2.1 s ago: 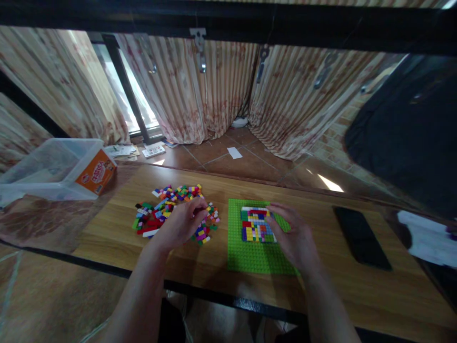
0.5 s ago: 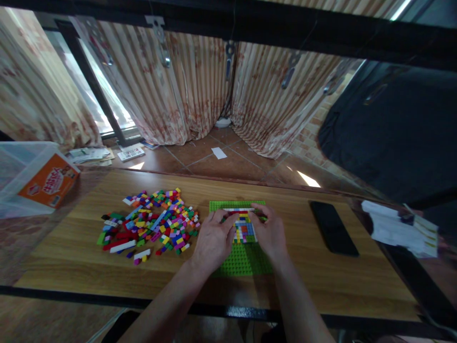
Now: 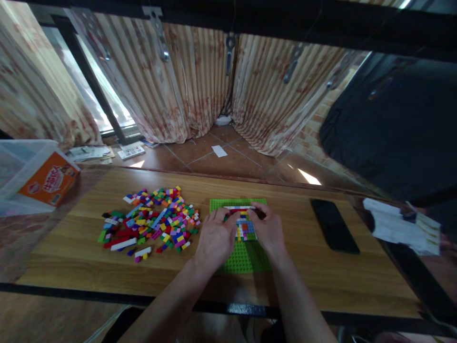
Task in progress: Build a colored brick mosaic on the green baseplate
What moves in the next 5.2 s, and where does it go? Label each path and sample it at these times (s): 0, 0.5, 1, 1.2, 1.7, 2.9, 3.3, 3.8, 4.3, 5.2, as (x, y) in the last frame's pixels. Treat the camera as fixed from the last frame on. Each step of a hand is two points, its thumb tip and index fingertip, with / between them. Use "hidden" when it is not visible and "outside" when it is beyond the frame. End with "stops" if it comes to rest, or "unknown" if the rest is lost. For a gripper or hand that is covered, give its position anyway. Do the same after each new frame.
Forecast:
long light blue brick: (159, 218) (159, 218) (159, 218) (159, 218) (159, 218) (159, 218) (159, 218) (163, 212) (200, 223) (227, 220)
left hand: (234, 226)/(240, 213) (232, 228)/(239, 215) (232, 226)/(235, 209) (231, 225)/(233, 207) (209, 213)/(213, 199) (156, 208)/(163, 206) (154, 223)/(164, 215) (158, 218)/(163, 215) (201, 219)/(203, 215) (225, 219)/(223, 218)
right hand: (250, 210)/(249, 204) (249, 209)/(247, 204) (256, 208)/(250, 203) (255, 209)/(250, 204) (258, 209)/(254, 203) (173, 264)/(168, 262) (192, 245)/(186, 238) (192, 243)/(184, 241) (203, 233)/(204, 223) (247, 215)/(242, 214)

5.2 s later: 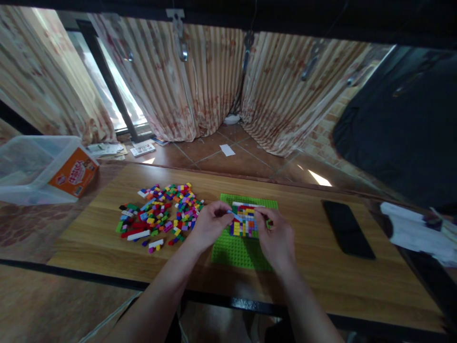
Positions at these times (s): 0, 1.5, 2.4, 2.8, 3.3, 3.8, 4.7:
left hand: (235, 216)/(233, 215) (240, 214)/(248, 216) (236, 216)/(246, 209) (240, 214)/(242, 207) (242, 219)/(233, 204) (244, 222)/(234, 205) (246, 225)/(233, 203)
right hand: (257, 213)/(251, 212) (246, 222)/(241, 216) (263, 216)/(256, 210) (271, 212)/(269, 207) (247, 206)/(261, 196) (245, 208)/(255, 201) (249, 206)/(256, 200)

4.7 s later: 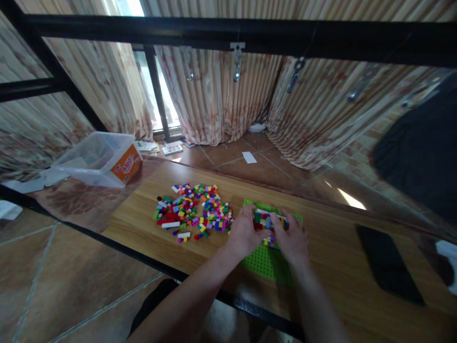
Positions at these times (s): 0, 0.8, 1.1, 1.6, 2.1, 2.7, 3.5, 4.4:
left hand: (269, 233)/(257, 209) (254, 226)/(258, 211) (255, 226)/(258, 212) (255, 225)/(258, 211) (259, 229)/(273, 223) (259, 230)/(271, 225) (254, 224)/(270, 222) (269, 227)/(271, 219)
right hand: (273, 215)/(280, 211) (266, 224)/(271, 232) (268, 227)/(269, 234) (268, 228)/(271, 238) (266, 224)/(268, 235) (269, 225)/(270, 236) (282, 224)/(277, 232) (282, 227)/(283, 221)

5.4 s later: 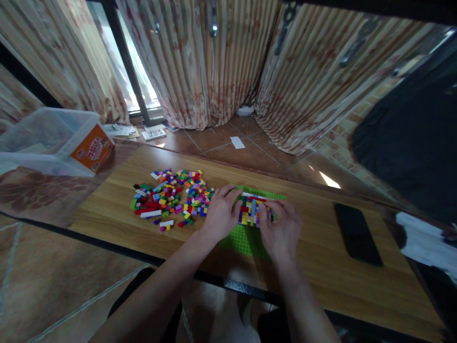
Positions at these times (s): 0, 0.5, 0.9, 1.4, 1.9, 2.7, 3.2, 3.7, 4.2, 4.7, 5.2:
long light blue brick: (253, 208) (262, 197) (279, 195) (281, 197) (269, 203) (242, 197) (241, 197) (249, 199) (249, 199) (255, 205) (252, 205)
left hand: (239, 202)/(244, 193) (236, 203)/(242, 194) (247, 207)/(246, 192) (251, 211)/(247, 190) (250, 200)/(249, 196) (236, 199)/(239, 200) (239, 202)/(241, 198) (251, 204)/(250, 199) (250, 203)/(250, 199) (251, 203)/(246, 200) (250, 203)/(246, 202)
right hand: (261, 206)/(260, 206) (265, 202)/(264, 205) (281, 201)/(278, 200) (282, 207)/(280, 201) (275, 208)/(270, 204) (276, 206)/(268, 203) (278, 205)/(269, 202) (276, 205)/(268, 202) (268, 205)/(262, 200) (265, 208)/(259, 204) (266, 207)/(260, 205)

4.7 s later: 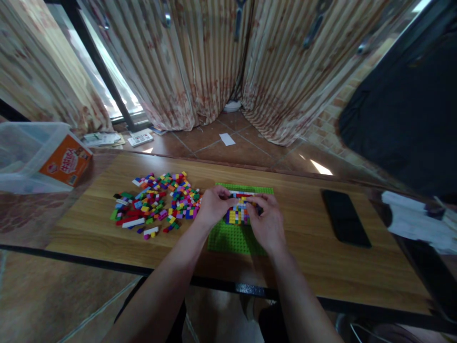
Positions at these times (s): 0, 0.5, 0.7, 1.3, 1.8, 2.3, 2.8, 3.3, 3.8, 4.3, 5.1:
small yellow brick: hidden hidden hidden (174, 176) (208, 207) (224, 202) (239, 196) hidden hidden hidden (235, 198)
left hand: (237, 200)/(231, 198) (236, 201)/(232, 200) (229, 192)/(227, 197) (174, 176)/(174, 183) (206, 201)/(202, 212) (226, 199)/(221, 211) (220, 196)/(216, 208) (227, 201)/(229, 209) (228, 202)/(229, 212) (224, 199)/(224, 209) (228, 197)/(231, 209)
right hand: (250, 204)/(245, 200) (251, 202)/(246, 202) (258, 198)/(253, 198) (204, 222)/(202, 224) (210, 211)/(206, 209) (224, 202)/(221, 203) (244, 196)/(237, 197) (240, 196)/(235, 199) (241, 200)/(234, 200) (248, 197)/(241, 190) (239, 199)/(234, 199)

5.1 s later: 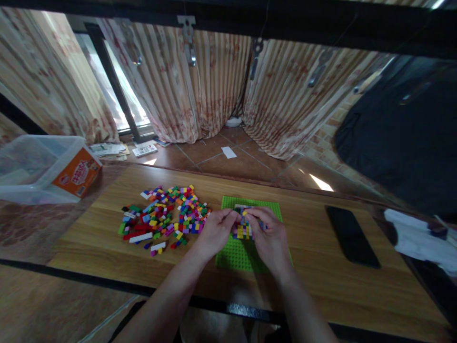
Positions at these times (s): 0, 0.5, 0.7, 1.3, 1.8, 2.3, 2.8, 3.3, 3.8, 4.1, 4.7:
long white brick: (141, 237) (141, 237) (141, 237) (141, 237) (141, 237) (141, 237) (141, 237) (142, 237) (170, 210) (202, 205) (224, 206)
long red brick: hidden hidden hidden hidden hidden hidden hidden hidden hidden (208, 209) (232, 213)
left hand: (238, 213)/(240, 225) (236, 222)/(238, 217) (236, 223)/(238, 218) (236, 223)/(238, 218) (236, 223)/(238, 219) (225, 220)/(230, 215) (151, 225)/(154, 221) (148, 238)/(143, 235) (174, 219)/(170, 215) (212, 215)/(210, 213) (235, 215)/(233, 214)
right hand: (249, 215)/(243, 214) (251, 211)/(246, 212) (251, 212)/(245, 213) (255, 208)/(253, 204) (249, 209)/(249, 207) (248, 209)/(248, 210) (252, 209)/(250, 211) (263, 206)/(259, 207) (269, 203)/(262, 206) (251, 209)/(244, 211) (238, 215)/(240, 216)

